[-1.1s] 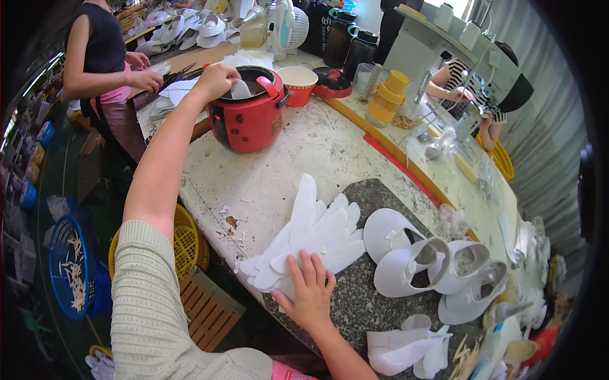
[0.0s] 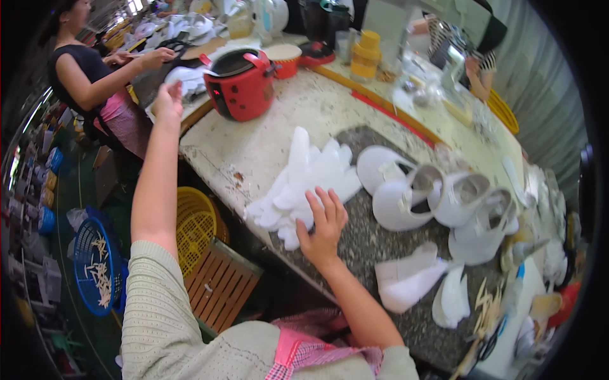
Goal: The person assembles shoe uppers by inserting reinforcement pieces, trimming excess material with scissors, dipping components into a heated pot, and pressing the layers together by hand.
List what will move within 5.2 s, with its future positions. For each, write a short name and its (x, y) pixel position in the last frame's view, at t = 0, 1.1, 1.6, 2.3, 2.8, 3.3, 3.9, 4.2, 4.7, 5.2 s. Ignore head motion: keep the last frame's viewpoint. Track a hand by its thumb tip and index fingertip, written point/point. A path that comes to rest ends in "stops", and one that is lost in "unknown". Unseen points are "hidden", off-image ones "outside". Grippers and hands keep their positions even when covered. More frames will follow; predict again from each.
white shoe upper with rhinestone bow: (407, 277) (412, 257) (379, 267) (362, 290) (370, 288) (381, 289) (380, 289) (378, 288) (402, 261) (405, 260)
white curved reinforcement piece: (185, 76) (438, 306) (418, 321) hidden hidden hidden hidden hidden (395, 282) hidden
left hand: (168, 79)/(169, 78) (395, 279)/(402, 257) (357, 286)/(363, 286) (380, 290)/(392, 282) (341, 286)/(360, 272) (346, 287)/(367, 277) (346, 285)/(367, 273) (349, 287)/(368, 279) (363, 283)/(384, 269) (365, 278)/(380, 272)
right hand: (299, 222)/(309, 193) (438, 307)/(445, 302) (411, 317)/(417, 318) (380, 290)/(388, 286) (375, 293)/(383, 288) (377, 290)/(387, 280) (374, 290)/(385, 280) (373, 293)/(385, 281) (400, 277)/(416, 266) (424, 273)/(433, 272)

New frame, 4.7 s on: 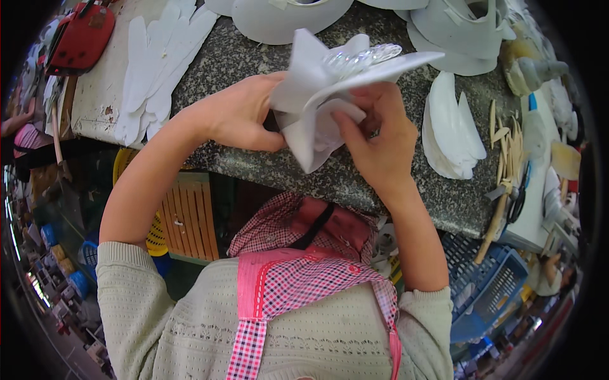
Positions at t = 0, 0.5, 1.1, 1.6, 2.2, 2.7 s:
white shoe upper with rhinestone bow: (333, 87) (345, 84) (381, 76) (288, 103) (285, 110) (271, 104)
white curved reinforcement piece: (330, 125) hidden hidden (300, 132) (299, 139) (296, 136)
left hand: (275, 146)/(307, 111) (281, 136)/(307, 117) (309, 169)/(320, 159) (277, 161)/(296, 141) (278, 165)/(299, 147) (276, 163)/(280, 118)
right hand: (338, 113)/(356, 87) (387, 97)/(400, 93) (342, 137)/(335, 115) (323, 121)/(316, 109) (334, 145)/(318, 127) (328, 155)/(310, 133)

